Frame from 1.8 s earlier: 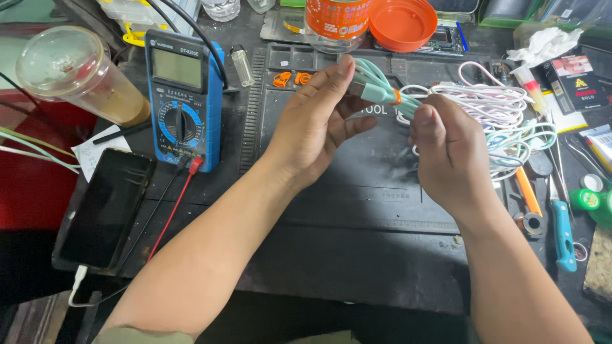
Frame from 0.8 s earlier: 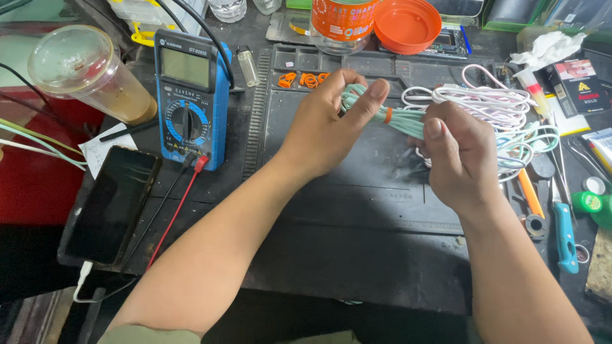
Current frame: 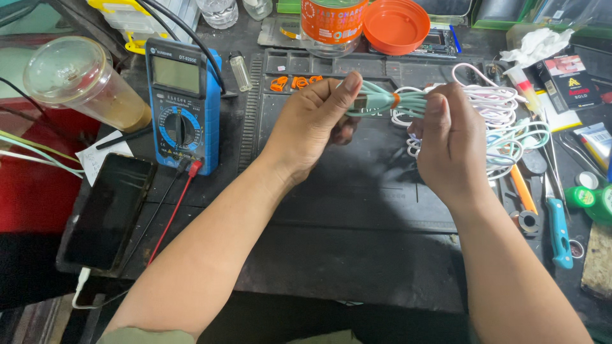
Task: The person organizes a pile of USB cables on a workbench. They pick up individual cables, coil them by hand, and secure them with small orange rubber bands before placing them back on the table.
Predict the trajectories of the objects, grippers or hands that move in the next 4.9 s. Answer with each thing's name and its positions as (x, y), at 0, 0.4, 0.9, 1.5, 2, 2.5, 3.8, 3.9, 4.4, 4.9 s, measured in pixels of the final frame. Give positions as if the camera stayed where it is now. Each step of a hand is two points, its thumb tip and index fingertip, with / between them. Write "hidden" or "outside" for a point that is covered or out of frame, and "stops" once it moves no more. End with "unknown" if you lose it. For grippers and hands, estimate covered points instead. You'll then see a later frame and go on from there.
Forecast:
mint green USB cable tied with orange band: (395, 100) (396, 93) (397, 97) (401, 101) (398, 103) (368, 110) (340, 97) (346, 101) (360, 98) (355, 91)
left hand: (356, 80)/(363, 101) (340, 69)/(339, 74) (349, 77)/(349, 69) (353, 81)/(358, 72) (343, 73)/(356, 74) (329, 78)/(348, 71) (342, 89)/(338, 83) (344, 87)/(338, 82) (352, 82)/(342, 79) (351, 85)/(349, 66)
right hand: (446, 97)/(422, 116) (450, 104)/(424, 119) (444, 105)/(421, 111) (451, 104)/(426, 115) (440, 105)/(425, 127) (389, 110)/(374, 105) (355, 120)/(354, 111) (356, 121)/(360, 110) (357, 117)/(363, 101) (378, 109)/(360, 116)

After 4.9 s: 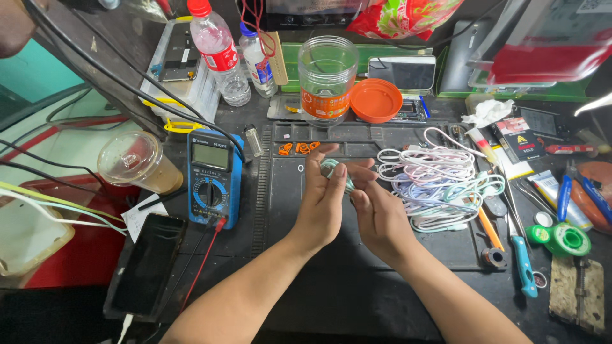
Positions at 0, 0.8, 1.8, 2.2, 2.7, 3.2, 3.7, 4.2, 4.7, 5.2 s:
mint green USB cable tied with orange band: (342, 179) (376, 132) (381, 103) stops
mint green USB cable: (480, 186) (480, 186) (480, 186) (480, 186) (480, 186) (478, 196) (545, 183) (352, 172) (355, 184) (349, 179)
left hand: (341, 167)/(339, 152) (293, 147)/(310, 130) (293, 149)/(320, 145) (295, 147)/(321, 148) (302, 150)/(326, 152) (402, 244)/(412, 223) (406, 251)/(416, 221) (354, 180)/(339, 137) (364, 180)/(355, 164) (338, 159)/(351, 173)
right hand: (360, 185)/(349, 186) (389, 143)/(388, 130) (436, 234)/(439, 235) (415, 224)/(424, 221) (461, 239)/(467, 232) (499, 204)/(492, 184) (534, 185)/(568, 187) (355, 196)/(363, 172) (350, 203)/(359, 171) (356, 192)/(358, 162)

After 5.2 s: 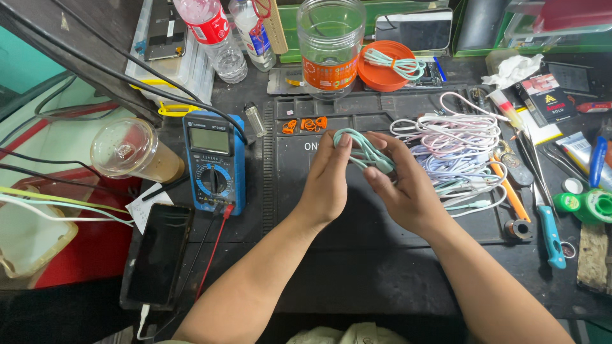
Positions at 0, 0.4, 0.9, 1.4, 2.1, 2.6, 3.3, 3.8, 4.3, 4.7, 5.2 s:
mint green USB cable: (364, 152) (350, 158) (349, 154) (378, 176) (372, 155) (365, 155) (364, 148) (285, 118) (286, 115) (310, 124) (349, 147)
small orange rubber band: hidden hidden hidden hidden hidden hidden hidden hidden hidden (362, 130) (378, 147)
left hand: (353, 131)/(367, 145) (334, 139)/(345, 149) (342, 148)/(356, 157) (365, 146)/(388, 144) (379, 154)/(372, 135) (377, 149)/(396, 145) (383, 156)/(398, 139) (286, 115)/(302, 109) (289, 110)/(306, 111) (321, 126)/(335, 121) (372, 143)/(361, 165)
right hand: (373, 167)/(373, 133) (364, 166)/(355, 172) (355, 174)/(363, 171) (384, 182)/(382, 202) (367, 170)/(373, 177) (365, 172)/(358, 187) (369, 173)/(375, 170) (333, 145)/(335, 138) (334, 130)/(338, 133) (367, 134)/(364, 136) (383, 155)/(378, 157)

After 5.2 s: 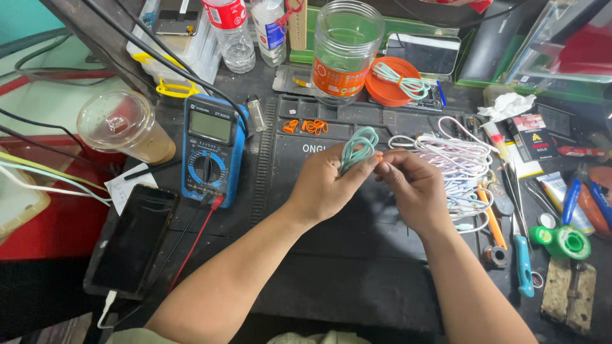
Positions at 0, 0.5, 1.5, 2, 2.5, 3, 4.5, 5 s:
mint green USB cable: (356, 153) (362, 152) (356, 151) (381, 159) (378, 184) (378, 186) (382, 184) (384, 174)
small orange rubber band: (379, 158) (386, 164) (394, 157) (392, 159) hidden hidden hidden hidden
left hand: (378, 152)/(364, 173) (366, 157)/(353, 159) (341, 144)/(368, 152) (370, 161)/(361, 169) (359, 178)/(379, 121) (358, 184)/(376, 120) (384, 172)/(394, 168) (390, 173)/(391, 164)
right hand: (384, 166)/(378, 168) (395, 174)/(388, 174) (394, 170)/(402, 157) (382, 177)/(396, 141) (362, 195)/(367, 169) (363, 192)/(365, 174) (398, 164)/(397, 158) (407, 157)/(404, 148)

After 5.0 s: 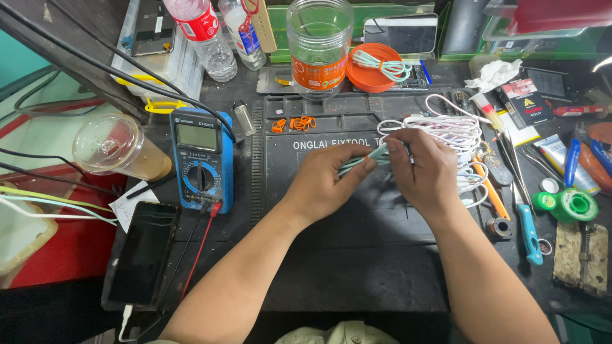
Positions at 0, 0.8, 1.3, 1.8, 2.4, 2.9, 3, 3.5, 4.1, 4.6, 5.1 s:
mint green USB cable: (368, 161) (395, 57) (375, 59) (374, 52) stops
white USB cable: hidden hidden hidden hidden (454, 197) (451, 200) (474, 193) (578, 142) (356, 125) (305, 173) (327, 184)
left hand: (373, 159)/(375, 150) (330, 135)/(337, 117) (332, 139)/(342, 126) (341, 138)/(351, 132) (371, 166)/(373, 164) (371, 168)/(369, 165) (368, 164)/(365, 163) (372, 171)/(374, 163) (279, 116)/(327, 118) (264, 105)/(305, 104) (325, 142)/(340, 115)
right hand: (390, 141)/(387, 133) (428, 45)/(423, 55) (377, 65)/(377, 47) (386, 54)/(406, 32) (426, 214)/(435, 209) (481, 187)/(481, 194) (503, 179)/(506, 177) outside (433, 94)/(448, 96) (404, 178)/(386, 168) (327, 206)/(325, 175)

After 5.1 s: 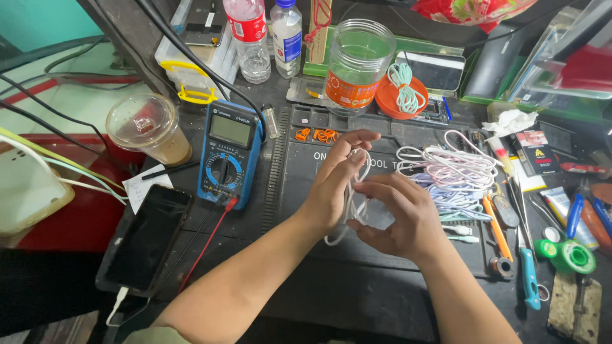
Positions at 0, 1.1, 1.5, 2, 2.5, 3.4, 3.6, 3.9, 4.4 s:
white USB cable: (352, 196) (410, 178) (395, 181) (390, 171) (400, 176) (353, 163) (340, 141) (338, 152) (337, 154)
left hand: (360, 155)/(375, 132) (387, 183)/(400, 160) (386, 171)/(382, 167) (370, 145)/(379, 158) (380, 154)/(394, 162) (349, 135)/(361, 131) (324, 123)/(350, 113) (319, 116)/(373, 115) (333, 119)/(373, 130)
right hand: (351, 217)/(355, 186) (443, 165)/(436, 164) (422, 177)/(410, 175) (428, 193)/(406, 170) (413, 168)/(427, 154) (351, 212)/(397, 142) (370, 187)/(367, 166) (354, 199)/(372, 185) (363, 215)/(363, 213)

